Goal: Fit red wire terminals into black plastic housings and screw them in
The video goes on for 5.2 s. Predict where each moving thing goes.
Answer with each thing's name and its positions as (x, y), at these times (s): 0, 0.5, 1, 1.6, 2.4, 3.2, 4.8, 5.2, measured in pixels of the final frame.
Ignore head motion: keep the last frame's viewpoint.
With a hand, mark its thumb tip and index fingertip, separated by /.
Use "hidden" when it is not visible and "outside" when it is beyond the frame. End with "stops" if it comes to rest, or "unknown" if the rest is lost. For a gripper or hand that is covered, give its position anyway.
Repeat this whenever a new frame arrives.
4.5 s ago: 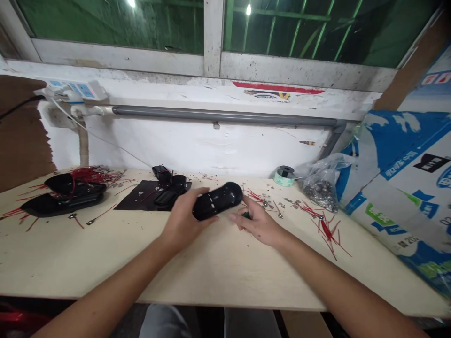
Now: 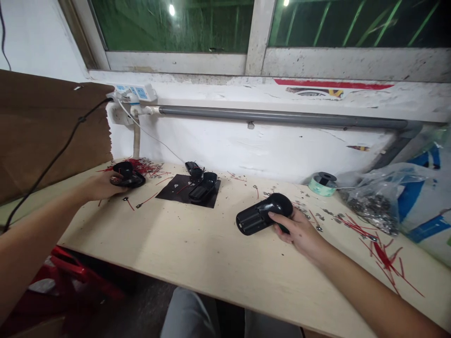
black plastic housing: (264, 214) (264, 214) (267, 210) (290, 195) (280, 209) (164, 187) stops
black plastic housing: (127, 179) (117, 140) (156, 141) (233, 197) (244, 194) (244, 194) (244, 194) (266, 218)
green-handled screwdriver: (283, 228) (283, 228) (286, 226) (301, 212) hidden (277, 229) hidden (284, 217)
left hand: (127, 186)/(123, 181) (121, 147)/(109, 148) (159, 150)/(160, 143) (232, 203)/(240, 195) (270, 231)/(275, 194) (171, 192)/(154, 188) (288, 226)/(302, 230) (260, 206)/(262, 211)
right hand: (268, 212)/(274, 214) (268, 213)/(273, 213) (272, 208)/(279, 212) (293, 196)/(299, 199) (279, 206)/(279, 207) (268, 234)/(271, 230) unknown

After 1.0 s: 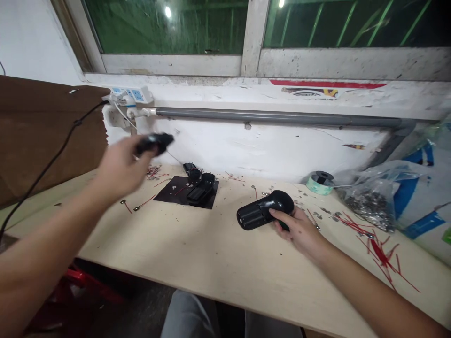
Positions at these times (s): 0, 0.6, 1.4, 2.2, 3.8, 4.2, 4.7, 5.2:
black plastic housing: (265, 210) (287, 195) (277, 209) (162, 189) stops
black plastic housing: (152, 144) (231, 198) (240, 195) (240, 195) (240, 195) (264, 218) (257, 219) (254, 223)
green-handled screwdriver: (283, 225) (298, 211) hidden (275, 229) hidden (282, 217) stops
left hand: (155, 152)/(156, 145) (230, 203)/(238, 195) (267, 231)/(272, 194) (169, 194)/(151, 190) (285, 225)/(299, 229) (258, 206)/(260, 211) (256, 211)/(256, 207) (256, 208)/(249, 203)
right hand: (270, 208)/(277, 212) (290, 195)/(296, 198) (276, 206)/(276, 207) (266, 234)/(269, 230) unknown

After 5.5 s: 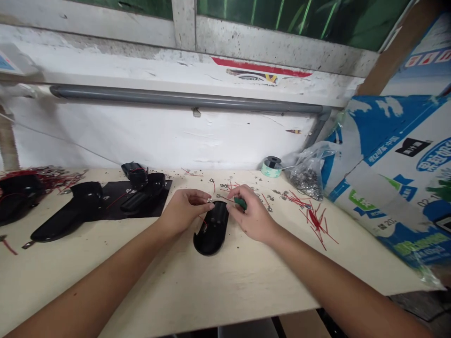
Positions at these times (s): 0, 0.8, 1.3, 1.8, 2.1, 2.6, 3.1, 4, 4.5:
black plastic housing: (211, 228) (213, 239) (212, 241) (213, 241) (213, 241) (215, 240) (214, 234) (221, 225) (223, 218)
green-handled screwdriver: (239, 202) (227, 204) (226, 204) (227, 205) (227, 204) (230, 199) (239, 208) (239, 211) (240, 207)
red wire with metal terminal: (206, 221) (207, 230) (207, 232) (208, 233) (207, 233) (208, 229) (210, 225) (211, 213) (211, 219)
left hand: (215, 205)/(210, 198) (223, 214)/(223, 217) (224, 215)/(224, 218) (223, 215)/(222, 220) (223, 216)/(222, 221) (224, 214)/(224, 219) (221, 209)/(217, 211) (207, 203)/(213, 197) (214, 208)/(220, 209)
right hand: (230, 205)/(228, 199) (220, 205)/(220, 205) (219, 206)/(218, 206) (219, 207)/(218, 209) (220, 206)/(220, 210) (224, 198)/(227, 202) (225, 209)/(233, 215) (227, 197)/(229, 201) (231, 192)/(235, 196)

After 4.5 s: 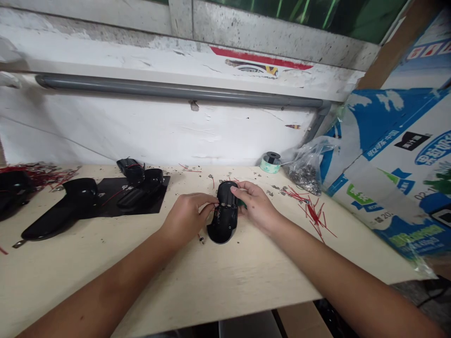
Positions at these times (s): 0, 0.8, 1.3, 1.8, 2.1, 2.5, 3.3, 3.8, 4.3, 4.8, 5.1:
black plastic housing: (223, 213) (225, 218) (225, 222) (229, 228) (229, 226) stops
red wire with metal terminal: (211, 214) (203, 238) (199, 242) (196, 248) (204, 247) (211, 229) (208, 239) (206, 241) (216, 218) hidden hidden
left hand: (214, 203)/(220, 204) (219, 207)/(224, 212) (219, 211)/(221, 215) (220, 216)/(223, 221) (222, 214)/(223, 218) (218, 214)/(221, 218) (218, 212)/(224, 218) (218, 214)/(223, 223) (219, 212)/(226, 216) (219, 214)/(226, 218) (221, 215)/(226, 221)
right hand: (230, 187)/(234, 191) (228, 190)/(231, 191) (225, 193)/(229, 197) (221, 198)/(227, 202) (222, 198)/(229, 201) (223, 194)/(231, 198) stops

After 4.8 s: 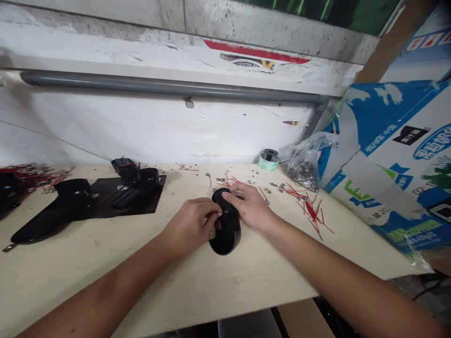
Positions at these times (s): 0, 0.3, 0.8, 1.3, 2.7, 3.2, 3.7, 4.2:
black plastic housing: (225, 223) (224, 223) (226, 210) (222, 205) (216, 202) (219, 205) (219, 207) (215, 203)
green-handled screwdriver: hidden hidden hidden (237, 196) (229, 195) (224, 205) (223, 208) (240, 193)
left hand: (215, 213)/(222, 216) (217, 214)/(222, 220) (218, 205)/(217, 185) (219, 202)/(223, 197) (214, 197)/(217, 190) (218, 199)/(219, 192) (219, 199)/(220, 190) (211, 196)/(217, 188)
right hand: (222, 192)/(229, 196) (223, 193)/(229, 196) (229, 183)/(229, 184) (233, 184)/(233, 186) (224, 190)/(225, 189) (216, 198)/(219, 196) (216, 199)/(221, 199) (233, 181)/(235, 184)

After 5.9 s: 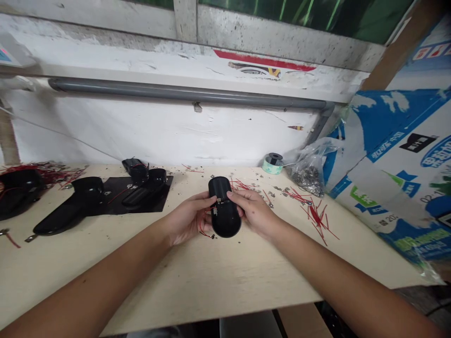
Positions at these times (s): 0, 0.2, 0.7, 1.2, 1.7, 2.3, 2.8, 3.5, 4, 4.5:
black plastic housing: (224, 207) (221, 203) (209, 202) (212, 206) (213, 206) (212, 207) (215, 206) stops
green-handled screwdriver: hidden hidden (249, 196) (246, 199) (242, 201) (238, 208) (247, 187) (228, 196) (227, 196) (230, 198)
red wire with metal terminal: hidden hidden (234, 195) (228, 195) (224, 188) (216, 192) (200, 192) (202, 204) (204, 206) (207, 210)
left hand: (220, 199)/(226, 199) (218, 196)/(222, 197) (211, 195)/(204, 179) (206, 199)/(204, 185) (213, 192)/(210, 185) (215, 187)/(213, 189) (214, 189)/(212, 193) (218, 208)/(222, 214) (220, 209)/(224, 214) (220, 211)/(222, 218)
right hand: (226, 193)/(233, 208) (230, 188)/(229, 199) (242, 196)/(240, 194) (237, 197)/(237, 200) (233, 193)/(231, 192) (227, 200)/(225, 198) (240, 185)/(237, 183) (221, 198)/(222, 199) (221, 199)/(222, 202) (223, 200)/(223, 204)

